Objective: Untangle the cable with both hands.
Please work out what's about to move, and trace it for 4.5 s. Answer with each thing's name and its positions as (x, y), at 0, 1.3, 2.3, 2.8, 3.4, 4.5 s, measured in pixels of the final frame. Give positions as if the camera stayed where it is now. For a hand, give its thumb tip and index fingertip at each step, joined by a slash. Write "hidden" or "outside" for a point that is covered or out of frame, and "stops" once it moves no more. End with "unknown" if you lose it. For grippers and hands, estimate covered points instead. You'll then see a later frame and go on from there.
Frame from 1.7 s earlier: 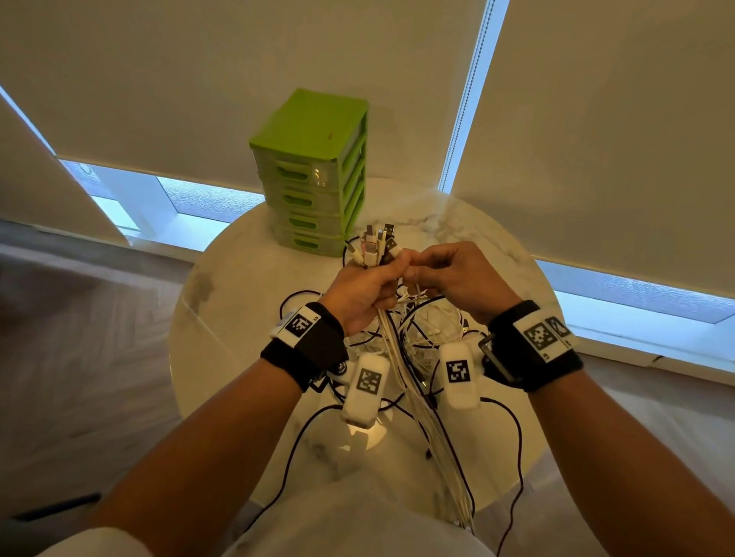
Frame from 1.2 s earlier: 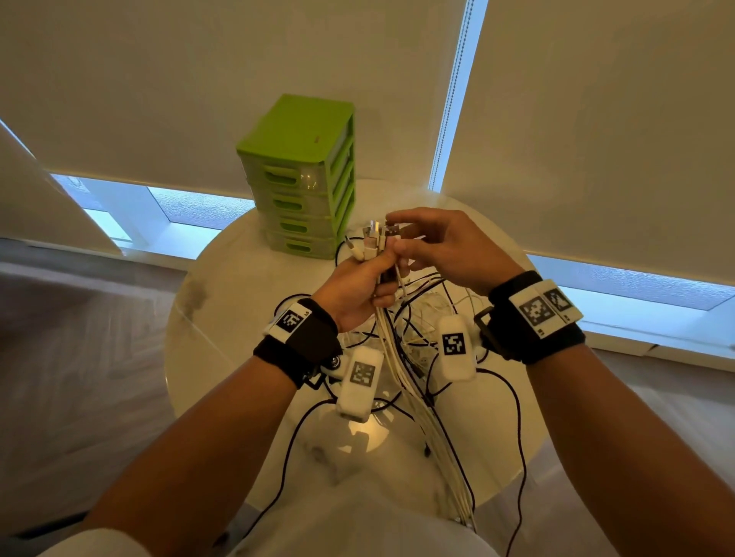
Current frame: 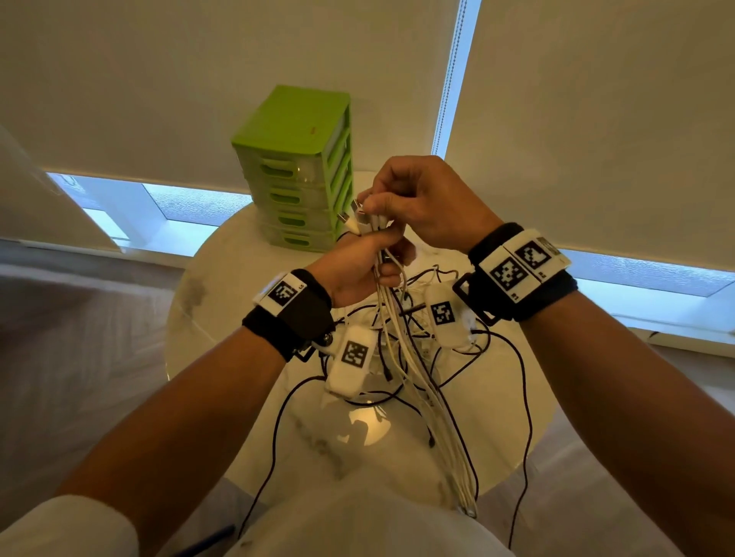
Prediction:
bundle of white and black USB cables: (385, 293) (361, 252) (385, 274) (370, 248) (383, 274) (358, 286)
white USB cable: (396, 264) (414, 253) (421, 223) (421, 237) (479, 205) (471, 193)
left hand: (402, 231)/(406, 240) (348, 152)/(355, 201) (418, 207)/(415, 216) (384, 160)/(393, 177) (427, 218)/(429, 231) (407, 231)/(404, 249)
right hand: (365, 205)/(374, 203) (426, 261)/(434, 270) (415, 200)/(416, 181) (434, 297)/(429, 304) (439, 153)/(427, 157) (437, 140)/(427, 149)

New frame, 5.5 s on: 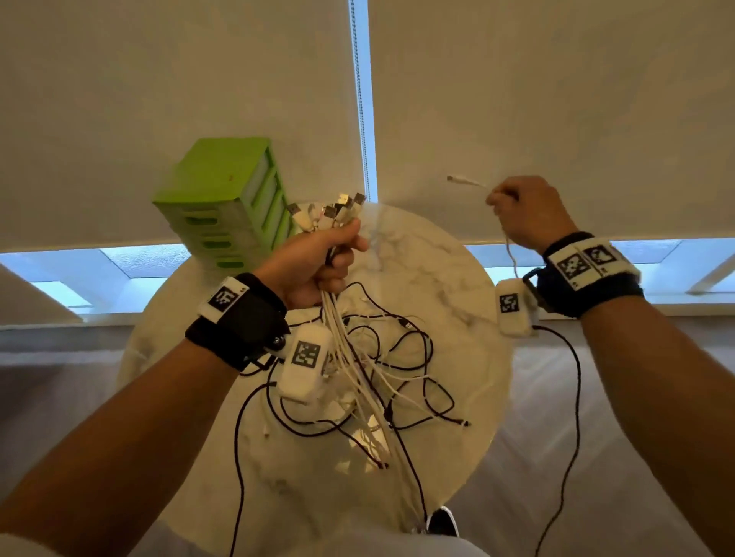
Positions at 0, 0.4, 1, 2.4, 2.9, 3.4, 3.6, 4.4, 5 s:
bundle of white and black USB cables: (330, 306) (466, 288) (457, 302) (333, 318) (306, 322) (301, 334) (295, 340) (295, 326) (282, 281)
black USB cable: hidden hidden hidden (378, 305) (363, 282) (323, 318) (313, 326) (303, 326) (297, 267)
left hand: (356, 220)/(364, 246) (481, 210)/(500, 225) (473, 234)/(488, 257) (318, 255)/(333, 261) (287, 262)/(304, 267) (297, 276)/(308, 279) (306, 295)/(298, 290) (308, 290)/(299, 284) (269, 211)/(286, 229)
right hand: (497, 198)/(488, 204) (457, 303)/(441, 296) (527, 338)/(527, 339) (381, 291)/(384, 289) (357, 246)/(353, 248) (332, 322)/(331, 315) (327, 336)/(324, 331) (290, 266)/(274, 250) (299, 267)/(294, 258)

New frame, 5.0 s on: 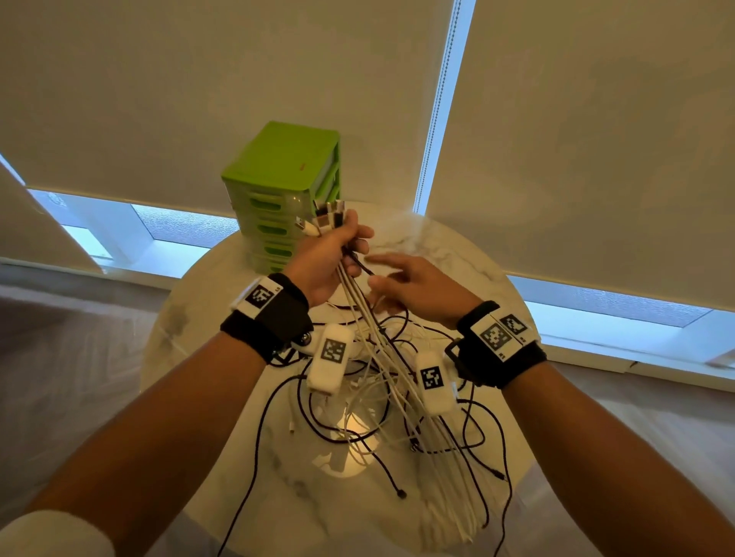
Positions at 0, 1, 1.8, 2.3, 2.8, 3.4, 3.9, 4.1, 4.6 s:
bundle of white and black USB cables: (350, 285) (344, 347) (333, 354) (313, 335) (338, 297) (375, 284) (528, 310) (555, 322) (577, 340)
black USB cable: (370, 273) (376, 276) (344, 229) (352, 293) (299, 149) (536, 337) hidden hidden hidden
left hand: (352, 212)/(366, 234) (381, 297)/(389, 297) (360, 300)/(370, 287) (310, 256)/(322, 269) (355, 218)/(366, 228) (383, 208)/(394, 222) (547, 238)/(554, 254) (580, 256)/(584, 289) (631, 254)/(622, 299)
right hand: (372, 274)/(364, 263) (391, 248)/(378, 245) (364, 255)/(354, 262) (402, 328)/(406, 337) (382, 246)/(373, 257) (571, 259)/(564, 256) (504, 334)/(494, 321) (519, 354)/(535, 368) (563, 382)/(560, 404)

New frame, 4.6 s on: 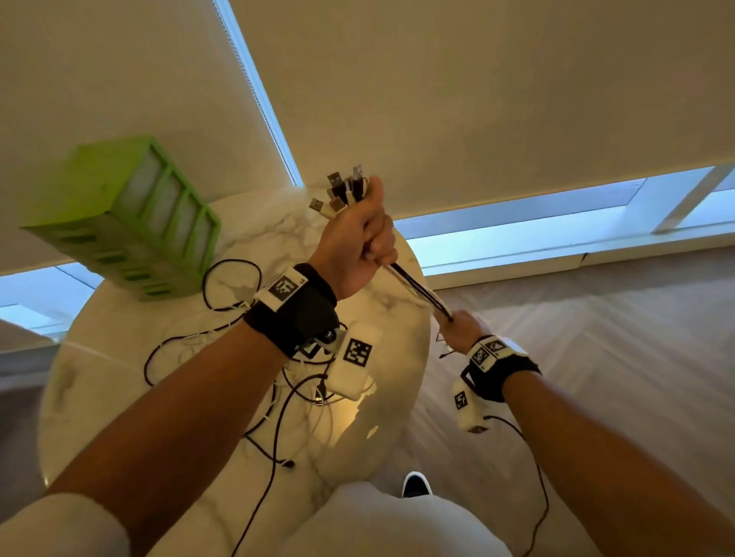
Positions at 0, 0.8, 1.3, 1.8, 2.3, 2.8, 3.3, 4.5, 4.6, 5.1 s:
bundle of white and black USB cables: (404, 276) (401, 329) (374, 351) (344, 347) (335, 343) (304, 367) (170, 389) (118, 426) (124, 426) (190, 407)
tangle of black and white cables: (235, 345) (235, 345) (235, 345) (235, 345) (235, 345) (235, 345) (235, 345) (229, 366) (235, 365) (238, 354)
left hand: (377, 181)/(364, 234) (412, 264)/(401, 282) (379, 294)/(376, 285) (340, 290)/(344, 286) (333, 285)/(325, 289) (304, 305)/(288, 311) (157, 314)/(157, 329) (106, 359)/(100, 379) (111, 357)/(106, 377) (170, 337)/(169, 355)
right hand: (436, 314)/(443, 335) (441, 264)/(427, 263) (314, 283)/(320, 280) (316, 280)/(311, 254) (311, 262)/(310, 262) (205, 286)/(261, 291) (108, 319)/(134, 313) (255, 377)/(250, 339) (265, 375)/(260, 329) (300, 355)/(314, 328)

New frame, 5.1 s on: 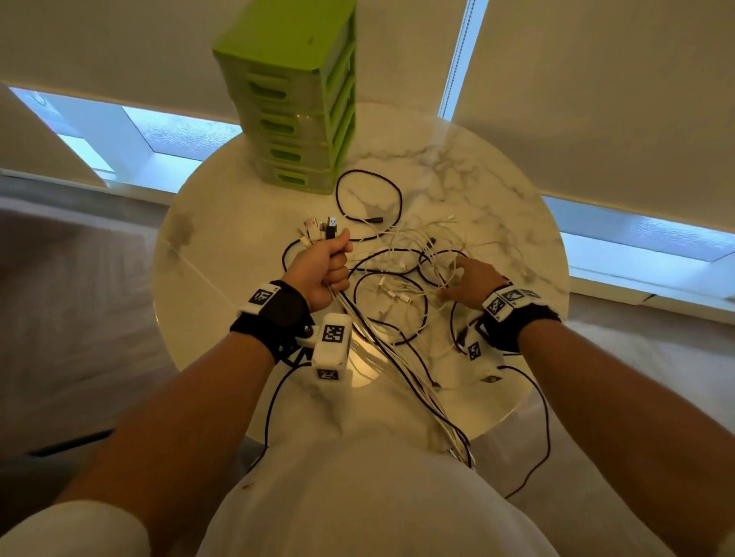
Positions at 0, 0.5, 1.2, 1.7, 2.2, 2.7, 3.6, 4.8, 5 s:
bundle of white and black USB cables: (348, 308) (343, 312) (326, 325) (301, 324) (336, 279) (350, 273) (353, 251) (343, 261) (330, 250)
white USB cable: hidden hidden (362, 301) (355, 303) (341, 231) (371, 238) (366, 230) (370, 242) (354, 255)
tangle of black and white cables: (404, 273) (396, 266) (346, 247) stops
left hand: (344, 231)/(346, 250) (341, 241)/(345, 259) (325, 260)/(337, 264) (296, 265)/(303, 267) (331, 205)/(341, 218) (363, 213)/(367, 214) (371, 188)/(375, 188) (364, 194)/(367, 208) (338, 170)/(347, 190)
right hand: (439, 295)/(453, 274) (443, 251)/(431, 249) (356, 305)/(355, 304) (357, 304)/(361, 305) (329, 206)/(329, 203) (357, 197)/(346, 181) (356, 162)/(355, 164) (342, 157)/(323, 148) (352, 248)/(331, 237)

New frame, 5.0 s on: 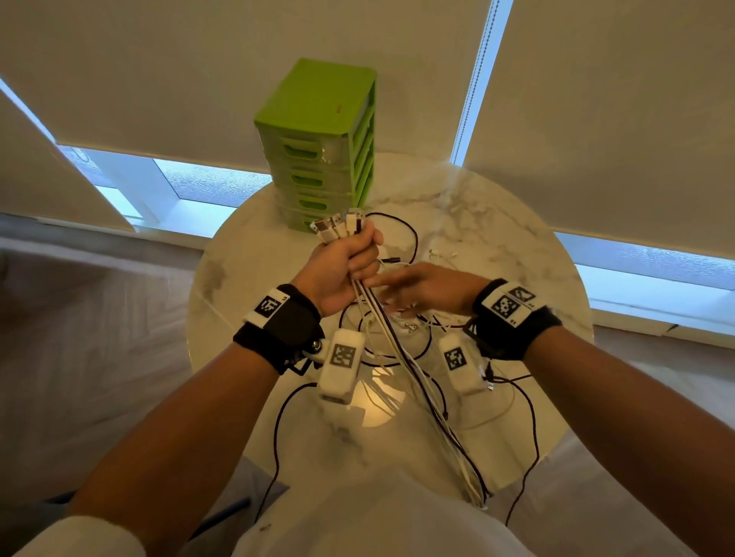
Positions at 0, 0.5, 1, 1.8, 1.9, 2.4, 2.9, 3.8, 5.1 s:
bundle of white and black USB cables: (365, 296) (345, 302) (368, 311) (378, 325) (374, 315) (368, 297) (386, 307) (358, 275) (403, 280)
white USB cable: (388, 301) (402, 276) (406, 280) (486, 235) (463, 253) (477, 278) (465, 250) (388, 216) (447, 261)
tangle of black and white cables: (408, 322) (408, 322) (397, 302) (410, 294) (403, 289) (411, 280) (417, 300) (432, 320) (432, 320)
left hand: (371, 224)/(381, 242) (359, 245)/(371, 235) (381, 238)/(394, 250) (402, 258)/(412, 269) (392, 243)/(405, 255) (392, 236)/(399, 216) (408, 239)/(411, 247) (369, 188)/(380, 204) (412, 210)/(424, 216)
right hand: (384, 293)/(364, 283) (405, 284)/(400, 289) (400, 301)/(395, 303) (407, 250)/(401, 233) (404, 305)/(404, 299) (427, 262)/(422, 267) (398, 251)/(403, 212) (399, 224)/(388, 202) (476, 268)/(467, 281)

